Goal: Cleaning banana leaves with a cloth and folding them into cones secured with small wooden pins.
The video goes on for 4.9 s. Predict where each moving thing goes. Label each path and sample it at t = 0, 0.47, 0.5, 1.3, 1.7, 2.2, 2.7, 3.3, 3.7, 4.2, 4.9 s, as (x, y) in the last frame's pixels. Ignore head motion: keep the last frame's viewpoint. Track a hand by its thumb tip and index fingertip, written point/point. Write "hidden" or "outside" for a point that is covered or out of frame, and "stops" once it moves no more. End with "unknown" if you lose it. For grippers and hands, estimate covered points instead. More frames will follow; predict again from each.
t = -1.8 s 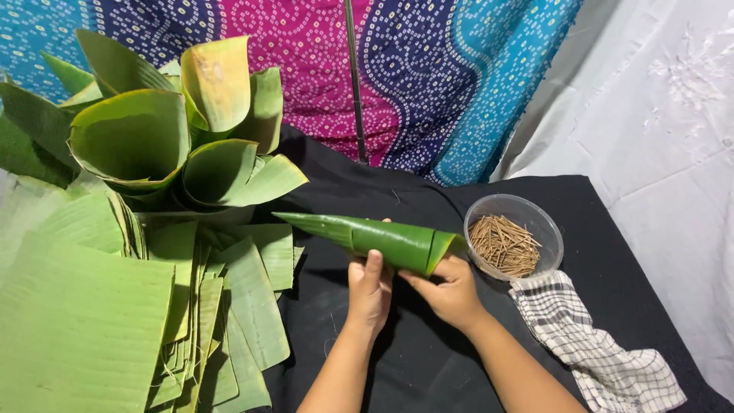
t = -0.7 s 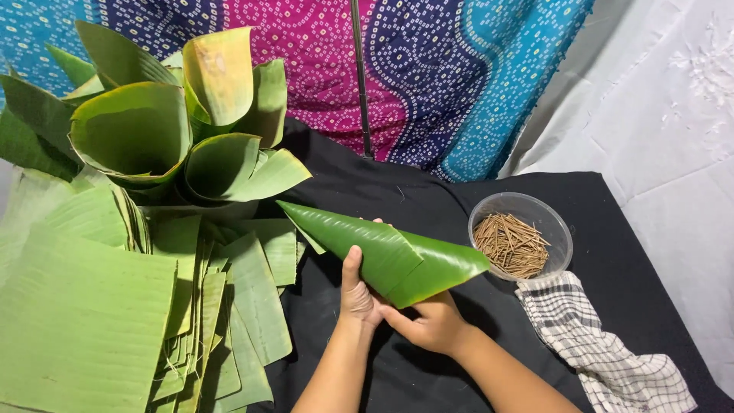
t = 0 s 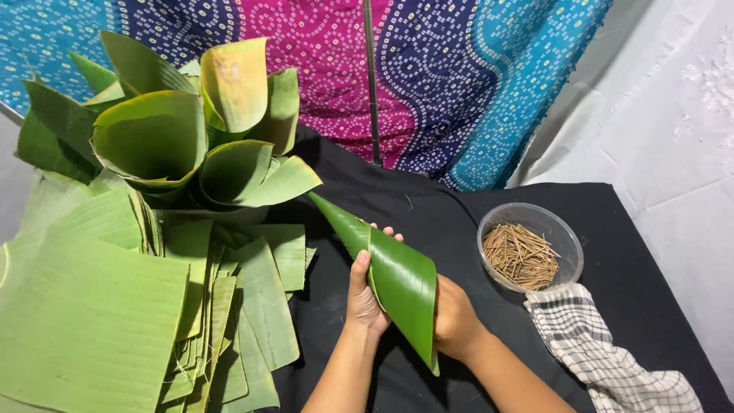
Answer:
rolled banana leaf cone: (392, 275) (387, 275) (389, 275) (405, 256) (399, 247) (435, 241) (273, 124) (155, 58) (120, 40) outside (140, 56)
left hand: (367, 252)/(372, 226) (360, 265)/(366, 227) (363, 267)/(369, 225) (410, 275)/(393, 235) (395, 257)/(389, 231) (464, 321)/(429, 248) (184, 294)/(176, 181) (142, 150)/(120, 103) (105, 188)/(109, 164) (100, 196)/(102, 175) (101, 196)/(106, 183)
right hand: (409, 301)/(406, 286) (451, 283)/(436, 244) (452, 281)/(440, 237) (447, 286)/(435, 264) (460, 284)/(437, 248) (506, 287)/(497, 245) (355, 173)/(330, 113) (208, 37)/(195, 46) (147, 29)/(152, 39) outside (161, 42)/(172, 44)

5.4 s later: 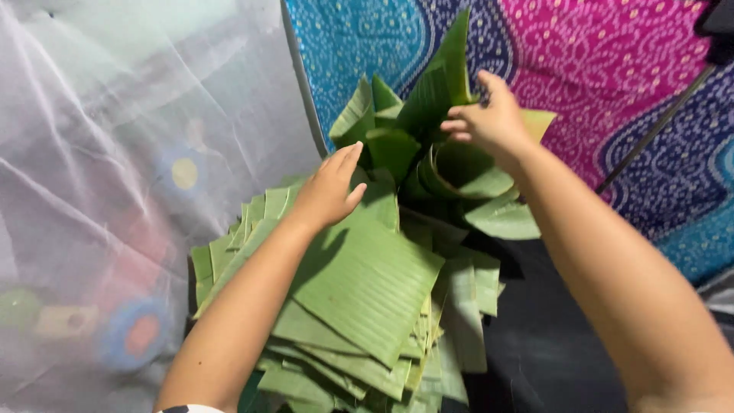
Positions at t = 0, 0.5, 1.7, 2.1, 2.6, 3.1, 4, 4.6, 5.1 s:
flat banana leaf piece with a browned edge: hidden hidden hidden hidden hidden hidden (388, 335) (501, 348) outside
bunch of large banana leaf sheets: (361, 281) (361, 281) (349, 261) (359, 265) (353, 248) (345, 245) (348, 252) (355, 266) (355, 266)
left hand: (360, 188)/(358, 147) (372, 378)/(390, 292) (356, 285)/(353, 290) (372, 310)/(375, 290) (351, 292)/(352, 280) (342, 283)/(346, 276) (358, 298)/(359, 288) (354, 346)/(375, 308) outside
right hand: (464, 110)/(490, 66) (470, 307)/(461, 296) (428, 341)/(428, 314) (422, 315)/(439, 278) (419, 338)/(431, 302) (420, 345)/(423, 320) (397, 322)/(401, 303) (580, 406)/(578, 375) outside

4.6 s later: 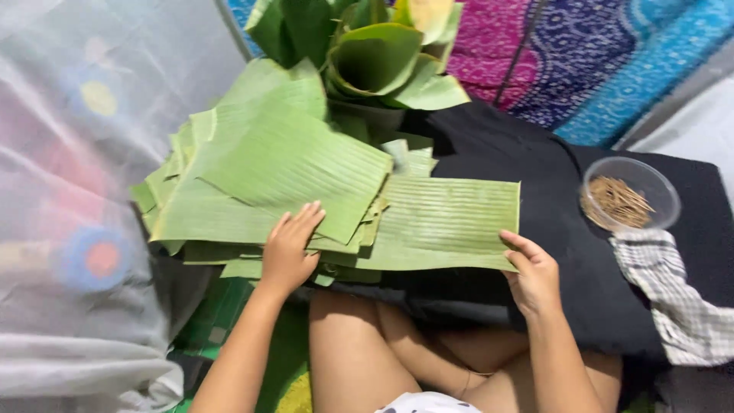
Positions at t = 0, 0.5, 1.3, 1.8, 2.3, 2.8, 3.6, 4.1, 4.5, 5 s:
flat banana leaf piece with a browned edge: (442, 224) (579, 247) (545, 262) (580, 247) (599, 257) (570, 261) (612, 236) stops
checkered cloth: (671, 298) (671, 298) (671, 298) (671, 298) outside (657, 290) (563, 241) (506, 247) (514, 250) (506, 250)
clear plastic tub of wooden pins: (628, 197) (628, 197) (628, 197) (673, 179) (678, 172) stops
left hand: (313, 249)/(324, 211) (466, 336)/(470, 304) (417, 282)/(388, 247) (435, 276)/(423, 235) (449, 242)/(441, 199) (472, 282)/(462, 259) (468, 288)/(462, 263) (462, 288)/(456, 261) (461, 288)/(455, 263) (476, 315)/(451, 266)
right hand: (510, 256)/(507, 234) (527, 329)/(548, 303) (608, 257)/(629, 226) (640, 220)/(648, 199) (663, 290)/(679, 258) (581, 228)/(605, 189) (504, 234)/(499, 210) (463, 238)/(456, 217) (465, 244)/(461, 221) (459, 244)/(460, 219)

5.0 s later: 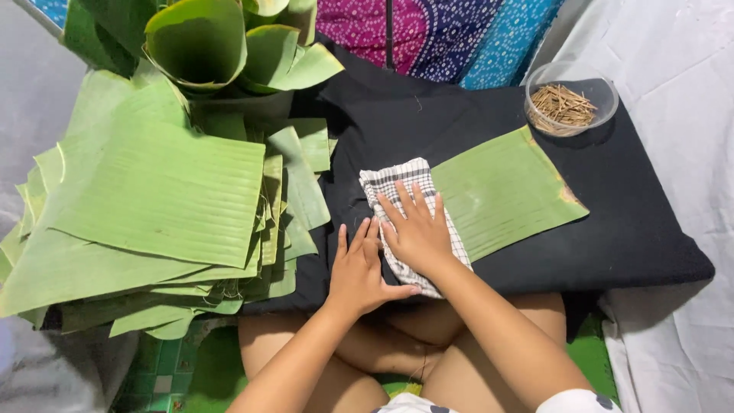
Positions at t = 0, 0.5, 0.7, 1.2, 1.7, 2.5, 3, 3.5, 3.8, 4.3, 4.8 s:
flat banana leaf piece with a browned edge: (487, 201) (487, 201) (487, 201) (487, 201) (487, 201) (487, 201) (525, 193) (475, 195) (468, 221) (486, 208) (486, 208)
checkered cloth: (413, 227) (421, 239) (424, 240) (411, 242) (507, 178) (560, 196) (687, 181) (583, 176) (532, 178) (427, 241) (424, 242)
left hand: (415, 292)/(380, 249) (393, 251)/(376, 217) (399, 256)/(383, 235) (391, 250)/(381, 241) (395, 255)/(376, 221) (424, 299)/(410, 254) (392, 223)/(401, 231) (353, 183)/(367, 175) (398, 229)/(364, 187) (393, 260)/(378, 233) (392, 264)/(376, 235)
right hand: (384, 225)/(381, 197) (398, 235)/(396, 205) (401, 233)/(398, 206) (393, 237)/(388, 208) (486, 171)/(489, 141) (572, 182)/(543, 169) (730, 174)/(719, 138) (613, 176)/(593, 147) (539, 184)/(509, 163) (400, 236)/(390, 211) (405, 232)/(392, 206)

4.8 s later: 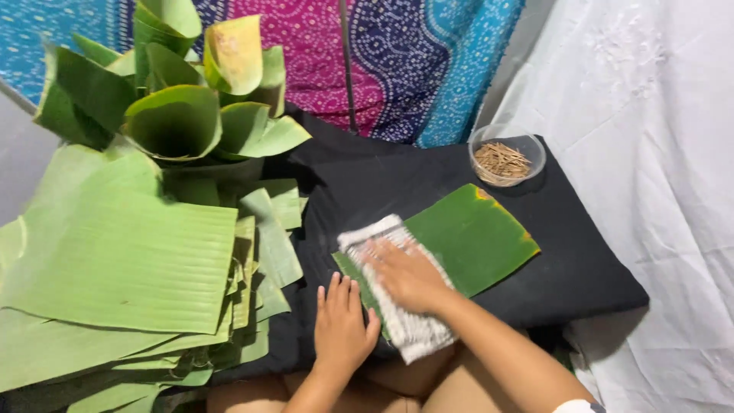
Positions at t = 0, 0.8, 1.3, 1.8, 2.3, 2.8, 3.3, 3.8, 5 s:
flat banana leaf piece with a browned edge: (453, 247) (453, 247) (453, 247) (453, 247) (440, 244) (400, 238) (406, 262) (415, 284) (415, 284)
checkered cloth: (398, 287) (398, 287) (510, 242) (585, 246) stops
left hand: (370, 311)/(353, 283) (385, 308)/(363, 282) (378, 304)/(356, 276) (351, 290)/(350, 266) (349, 284)/(351, 280) (352, 281)/(344, 265) (380, 303)/(396, 290) (409, 296)/(402, 266) (403, 277)/(393, 265)
right hand: (380, 278)/(367, 254) (369, 288)/(361, 259) (518, 231)/(494, 215) (467, 277)/(462, 249) (418, 287)/(401, 273) (468, 259)/(471, 242) (488, 288)/(500, 264) (505, 293)/(499, 277) (531, 274)/(521, 278)

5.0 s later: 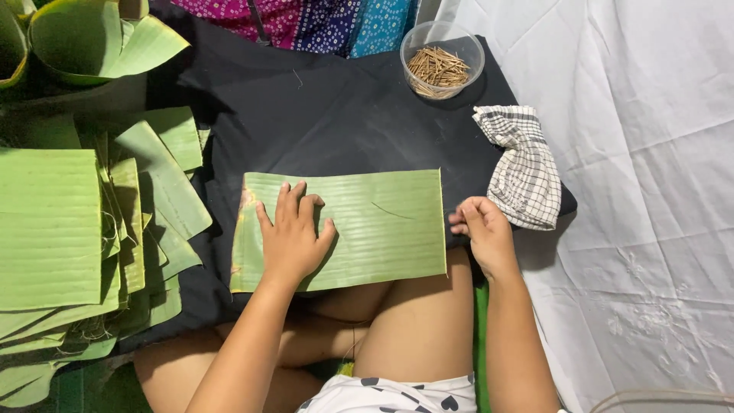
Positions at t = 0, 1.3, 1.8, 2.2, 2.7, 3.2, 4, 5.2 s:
left hand: (329, 222)/(318, 209) (329, 219)/(318, 206) (328, 219)/(317, 206) (326, 220)/(315, 206) (327, 219)/(316, 206) (326, 219)/(315, 206) (329, 220)/(317, 207) (320, 221)/(299, 191)
right hand: (468, 205)/(458, 210) (453, 219)/(448, 201) (448, 211)/(448, 214) (455, 211)/(451, 211) (458, 213)/(453, 209) (459, 215)/(451, 212) (479, 232)/(481, 230) (456, 246)/(454, 241)

